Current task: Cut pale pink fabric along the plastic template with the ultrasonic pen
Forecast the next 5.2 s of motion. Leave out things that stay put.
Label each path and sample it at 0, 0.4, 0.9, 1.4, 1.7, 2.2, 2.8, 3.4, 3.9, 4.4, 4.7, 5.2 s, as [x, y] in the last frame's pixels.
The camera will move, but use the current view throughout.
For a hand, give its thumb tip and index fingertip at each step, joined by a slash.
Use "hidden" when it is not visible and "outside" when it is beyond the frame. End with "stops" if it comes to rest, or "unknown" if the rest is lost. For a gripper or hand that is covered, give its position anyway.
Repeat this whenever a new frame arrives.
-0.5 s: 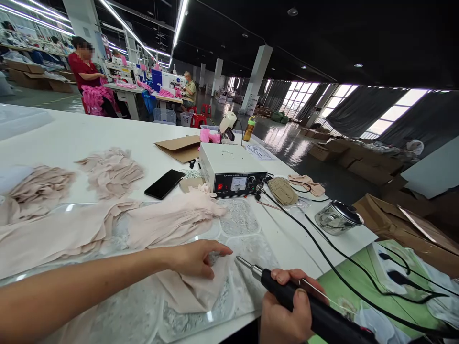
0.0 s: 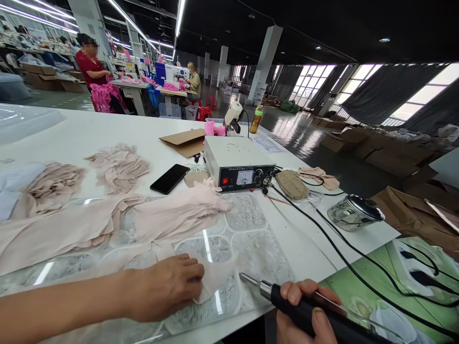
black ultrasonic cutting pen: [312, 313] [307, 307] [292, 285] [288, 279] [287, 278] [286, 276] [286, 275] [291, 277] stops
pale pink fabric piece: [195, 280] [180, 272] [175, 275] [177, 275] [176, 277] [177, 278] [181, 276] stops
left hand: [192, 302]/[187, 306] [217, 287]/[228, 281] [212, 285]/[221, 274] [212, 280]/[221, 277] [212, 282]/[222, 282] [211, 284]/[221, 279] [212, 280]/[224, 273] [213, 282]/[227, 273] stops
right hand: [315, 305]/[318, 294] [312, 301]/[314, 289] [301, 282]/[308, 272] [298, 275]/[303, 266] [295, 272]/[299, 262] [294, 270]/[297, 260] [296, 270]/[302, 261] [303, 275]/[310, 264] [301, 273]/[305, 261] [302, 273]/[308, 262] [305, 274]/[310, 262] [304, 276]/[308, 263]

